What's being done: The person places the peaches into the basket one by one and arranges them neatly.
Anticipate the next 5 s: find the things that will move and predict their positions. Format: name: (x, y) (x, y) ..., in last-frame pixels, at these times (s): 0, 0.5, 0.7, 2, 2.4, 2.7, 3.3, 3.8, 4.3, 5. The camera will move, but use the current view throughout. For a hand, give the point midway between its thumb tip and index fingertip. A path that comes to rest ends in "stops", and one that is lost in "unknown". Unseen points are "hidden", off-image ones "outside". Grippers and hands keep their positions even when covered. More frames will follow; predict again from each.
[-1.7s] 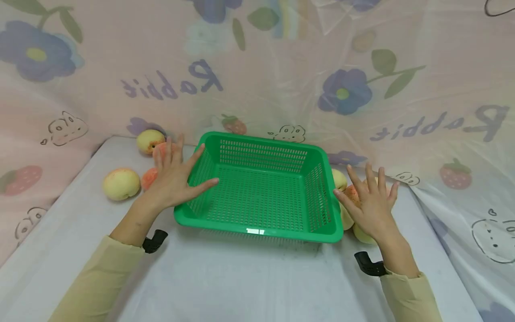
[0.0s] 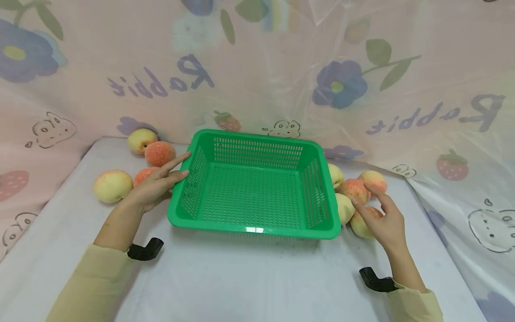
speckled yellow-pink peach: (365, 223) (368, 222) (368, 222) (381, 214) (368, 199) (357, 188) (332, 166) (307, 153) (289, 154) (287, 167)
right hand: (364, 194) (374, 211) (374, 214) (387, 207) (374, 192) (363, 179) (337, 156) (312, 143) (294, 146) (289, 160)

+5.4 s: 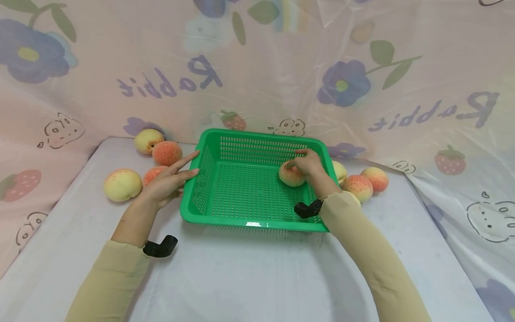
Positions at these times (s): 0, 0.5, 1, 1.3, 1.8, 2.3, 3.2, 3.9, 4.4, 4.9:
yellow-pink peach: (350, 202) (350, 202) (350, 202) (350, 202) (350, 202) (350, 202) (352, 215) (363, 210) (357, 179) (332, 163)
right hand: (293, 158) (307, 147) (333, 146) (350, 152) (364, 177) (360, 195) (357, 208) (365, 204) (360, 172) (335, 156)

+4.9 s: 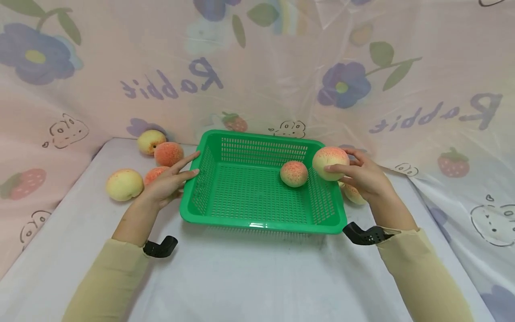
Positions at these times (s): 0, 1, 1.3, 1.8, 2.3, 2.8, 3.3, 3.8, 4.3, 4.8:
yellow-pink peach: (331, 164) (287, 156) (273, 158) (265, 162) (265, 165) (268, 165) (267, 167) stops
right hand: (335, 158) (291, 150) (276, 152) (266, 159) (266, 162) (269, 163) (268, 164) (272, 160) (283, 153) (301, 153)

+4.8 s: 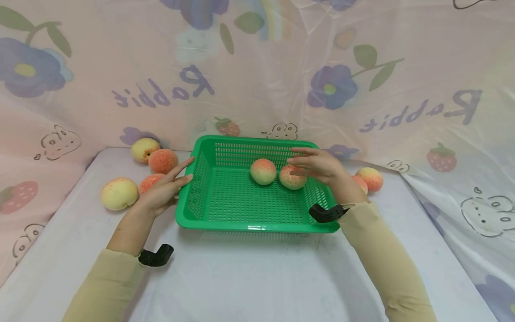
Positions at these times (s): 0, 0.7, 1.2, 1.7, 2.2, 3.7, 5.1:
yellow-pink peach: (332, 175) (332, 175) (332, 175) (332, 175) (332, 175) (333, 170) (336, 151)
right hand: (293, 155) (331, 155) (344, 155) (342, 151) (338, 149) (336, 162) (340, 143)

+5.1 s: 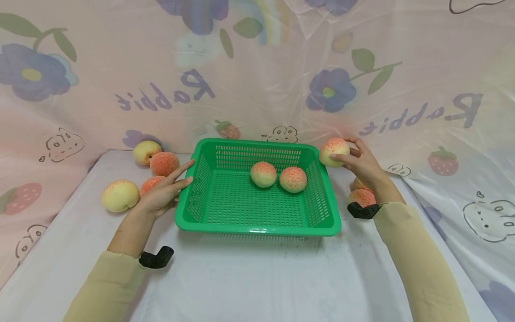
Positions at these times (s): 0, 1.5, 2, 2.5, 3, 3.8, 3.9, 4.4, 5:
yellow-pink peach: (335, 153) (279, 147) (261, 150) (245, 154) (238, 156) (230, 167) (228, 168) (221, 172) (219, 170)
right hand: (339, 146) (279, 141) (262, 145) (246, 149) (238, 151) (227, 164) (226, 165) (218, 169) (219, 167)

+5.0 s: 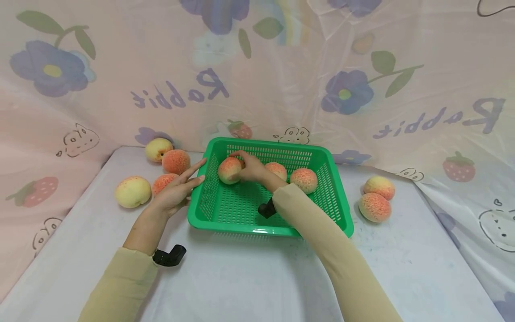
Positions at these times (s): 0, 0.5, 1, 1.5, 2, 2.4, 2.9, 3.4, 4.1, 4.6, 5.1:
right hand: (231, 167) (242, 158) (256, 153) (271, 153) (288, 156) (301, 158) (318, 162) (333, 167) (360, 178) (375, 186) (382, 192)

